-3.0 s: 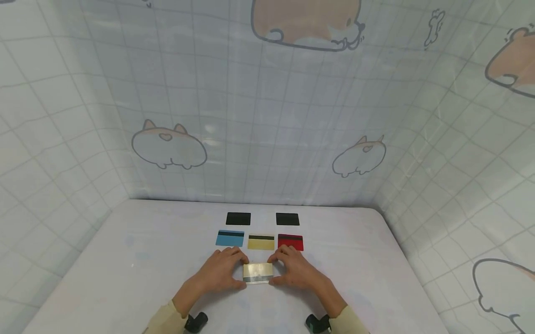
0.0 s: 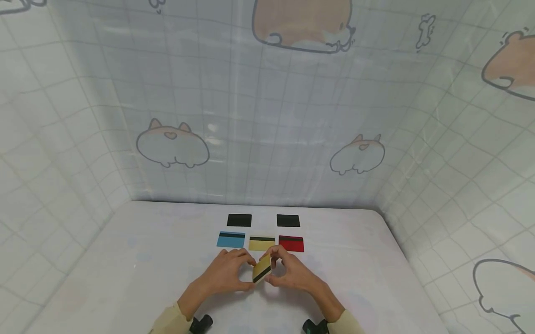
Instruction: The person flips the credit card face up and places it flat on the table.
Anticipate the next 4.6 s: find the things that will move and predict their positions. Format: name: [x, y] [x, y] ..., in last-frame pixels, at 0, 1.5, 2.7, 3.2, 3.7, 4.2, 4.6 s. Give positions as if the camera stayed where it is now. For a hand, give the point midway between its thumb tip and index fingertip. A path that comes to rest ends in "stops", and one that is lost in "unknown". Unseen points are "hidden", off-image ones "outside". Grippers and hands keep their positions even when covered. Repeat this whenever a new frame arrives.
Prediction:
left hand: [247, 280] [248, 277] [252, 272] [252, 272] [250, 272] [248, 270] [246, 268]

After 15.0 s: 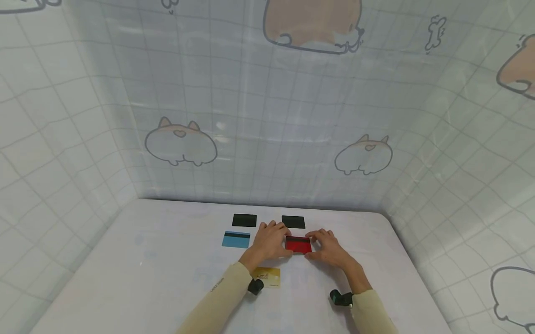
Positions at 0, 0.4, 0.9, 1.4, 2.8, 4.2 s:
red credit card: [298, 245] [298, 243] [299, 241] [299, 237] [302, 239] [300, 233]
left hand: [285, 247] [284, 247] [285, 247] [285, 244] [286, 241] [287, 234]
right hand: [298, 249] [300, 245] [299, 242] [297, 237] [291, 240] [289, 236]

